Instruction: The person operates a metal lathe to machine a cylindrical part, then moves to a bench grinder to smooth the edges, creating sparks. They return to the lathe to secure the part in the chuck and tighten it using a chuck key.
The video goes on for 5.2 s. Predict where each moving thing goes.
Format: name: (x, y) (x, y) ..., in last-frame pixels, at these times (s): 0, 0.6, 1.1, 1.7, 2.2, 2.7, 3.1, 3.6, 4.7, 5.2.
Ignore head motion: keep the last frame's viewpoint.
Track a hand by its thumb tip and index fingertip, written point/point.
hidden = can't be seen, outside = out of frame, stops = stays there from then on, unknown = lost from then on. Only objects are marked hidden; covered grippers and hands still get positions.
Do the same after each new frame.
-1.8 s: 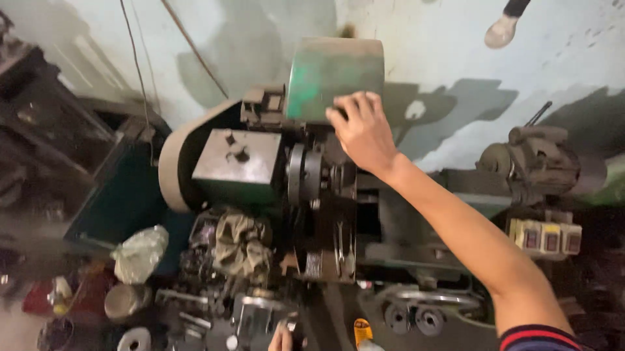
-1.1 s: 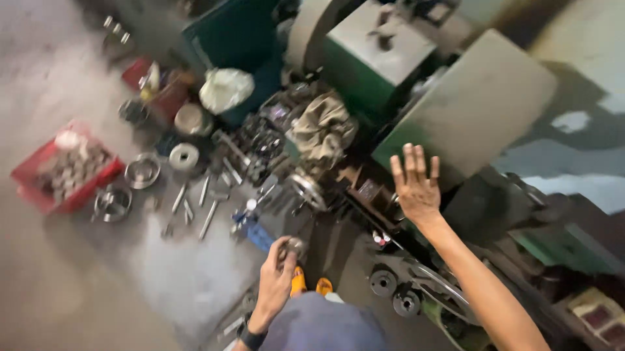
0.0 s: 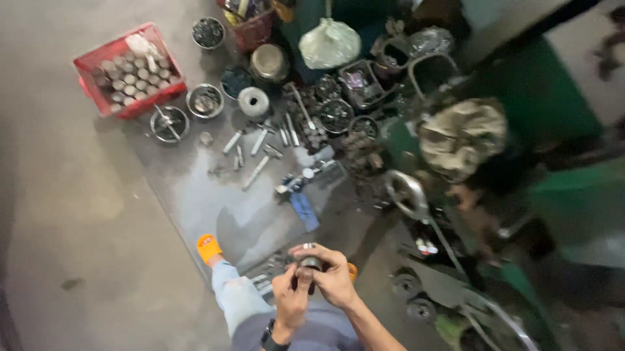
shiny steel cylindrical pin: (311, 264) (203, 196) (241, 166) (242, 163) (243, 158) (221, 132) (210, 139) (220, 141) outside outside
small metal sleeve: hidden (201, 234) (211, 144) hidden hidden hidden hidden hidden hidden hidden
short dull metal cylinder: (206, 139) (206, 139) (206, 139) (206, 139) (214, 142) (163, 125) (108, 98) hidden hidden hidden
left hand: (308, 273)/(311, 275) (199, 232)/(206, 239) (211, 148)/(213, 146) (237, 124)/(237, 123) (238, 163)/(239, 149) (200, 145)/(192, 131) (116, 116)/(113, 105) (126, 103)/(127, 92) outside outside
right hand: (302, 271)/(299, 254) (208, 197)/(198, 195) (239, 164)/(240, 162) (236, 165)/(241, 162) (236, 161)/(241, 158) (217, 133)/(218, 130) (205, 140)/(209, 135) (212, 147)/(216, 140) outside outside

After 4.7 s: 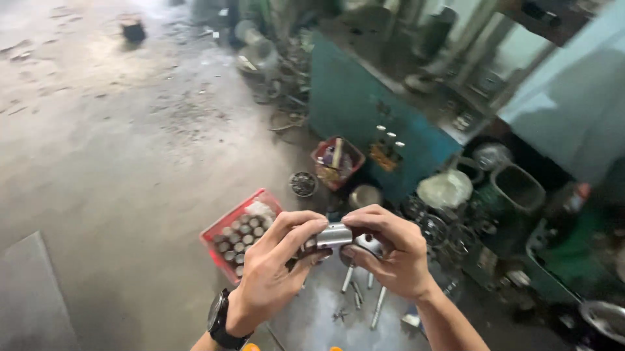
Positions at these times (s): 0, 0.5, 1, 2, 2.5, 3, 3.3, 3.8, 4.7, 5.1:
shiny steel cylindrical pin: (333, 235) (50, 213) outside outside outside (111, 28) (109, 23) outside outside outside
left hand: (320, 253)/(322, 222) (43, 236)/outside outside (127, 3)/(130, 1) outside/(107, 1) (106, 22)/(112, 24) (101, 20)/(107, 21) outside outside outside
right hand: (346, 253)/(346, 221) (92, 225)/(54, 189) outside outside outside outside outside outside outside outside

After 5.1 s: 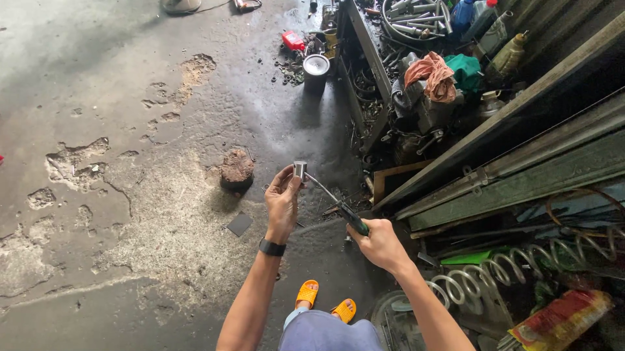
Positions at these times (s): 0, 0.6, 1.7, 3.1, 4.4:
shiny steel cylindrical pin: (300, 171) (299, 172) (302, 177) (392, 95) (302, 187)
air blow gun with coiled hose: (352, 218) (349, 219) (354, 223) (417, 215) (353, 239)
left hand: (296, 178)/(294, 166) (298, 180)/(294, 167) (309, 182)/(301, 168) (359, 115)/(373, 81) (296, 191)/(298, 182)
right hand: (350, 228)/(359, 234) (348, 231)/(357, 239) (348, 231)/(353, 230) (393, 212)/(389, 191) (346, 250)/(347, 237)

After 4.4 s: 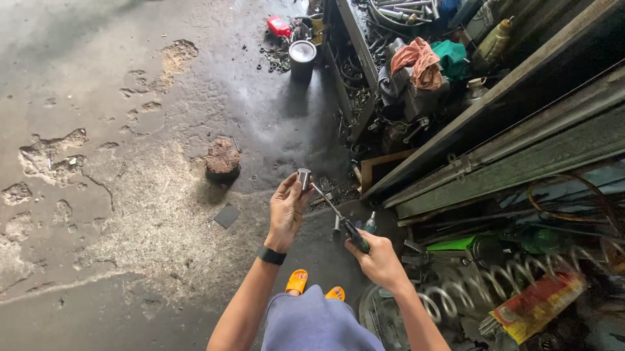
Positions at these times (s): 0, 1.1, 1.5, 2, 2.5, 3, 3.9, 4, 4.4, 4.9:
shiny steel cylindrical pin: (304, 179) (305, 183) (295, 184) (299, 219) (362, 236) (361, 304) (376, 317) (373, 314) (383, 314) (389, 315)
air blow gun with coiled hose: (353, 235) (352, 238) (511, 171) outside hidden hidden hidden hidden hidden hidden
left hand: (297, 183)/(299, 174) (305, 190)/(304, 176) (290, 191)/(290, 181) (290, 216)/(292, 206) (356, 229)/(359, 229) (366, 300)/(349, 298) (374, 256)/(373, 250) (372, 255)/(371, 250) (375, 254)/(374, 248) (379, 251)/(378, 249)
right hand: (346, 246)/(348, 233) (345, 247)/(349, 245) (488, 175)/(496, 181) outside (424, 212)/(422, 212) (361, 310)/(363, 305) (371, 317)/(373, 315) (370, 312)/(372, 312) (381, 309)/(384, 310) (386, 312)/(392, 311)

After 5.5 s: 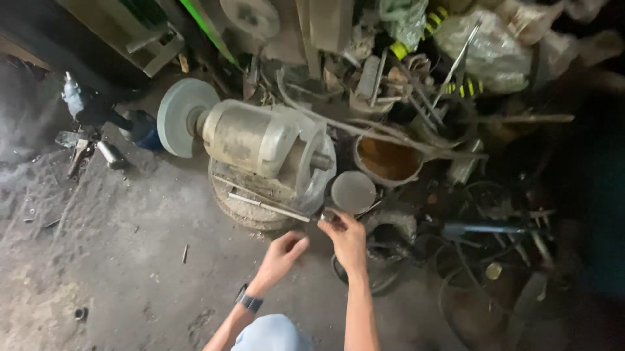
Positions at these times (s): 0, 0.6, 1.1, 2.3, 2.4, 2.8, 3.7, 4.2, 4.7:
left hand: (302, 241)/(302, 241) (321, 224)/(321, 222) (329, 226)/(323, 219) (321, 222)/(318, 222) (318, 223)/(321, 223) (328, 225)/(320, 223) (321, 222)/(318, 221) (326, 223)/(321, 221) (314, 219)/(318, 220)
right hand: (319, 225)/(325, 212) (330, 217)/(327, 212) (337, 220)/(327, 220) (333, 218)/(326, 220) (331, 218)/(329, 218) (335, 220)/(328, 223) (333, 217)/(326, 223) (335, 220)/(330, 215) (328, 216)/(326, 212)

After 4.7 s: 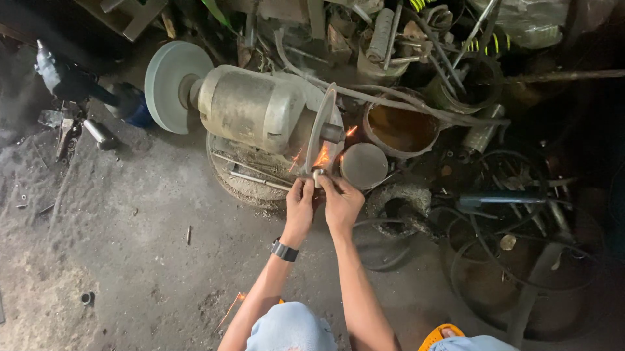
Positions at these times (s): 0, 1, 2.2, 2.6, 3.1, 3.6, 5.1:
left hand: (310, 181)/(315, 182) (319, 184)/(318, 182) (314, 184)/(312, 183) (320, 185)/(318, 182) (310, 183)/(313, 184) (319, 184)/(312, 183) (324, 193)/(318, 187)
right hand: (323, 177)/(322, 174) (331, 180)/(327, 177) (325, 178)/(320, 181) (331, 180)/(327, 178) (323, 179)/(320, 179) (327, 181)/(320, 182) (331, 187)/(324, 190)

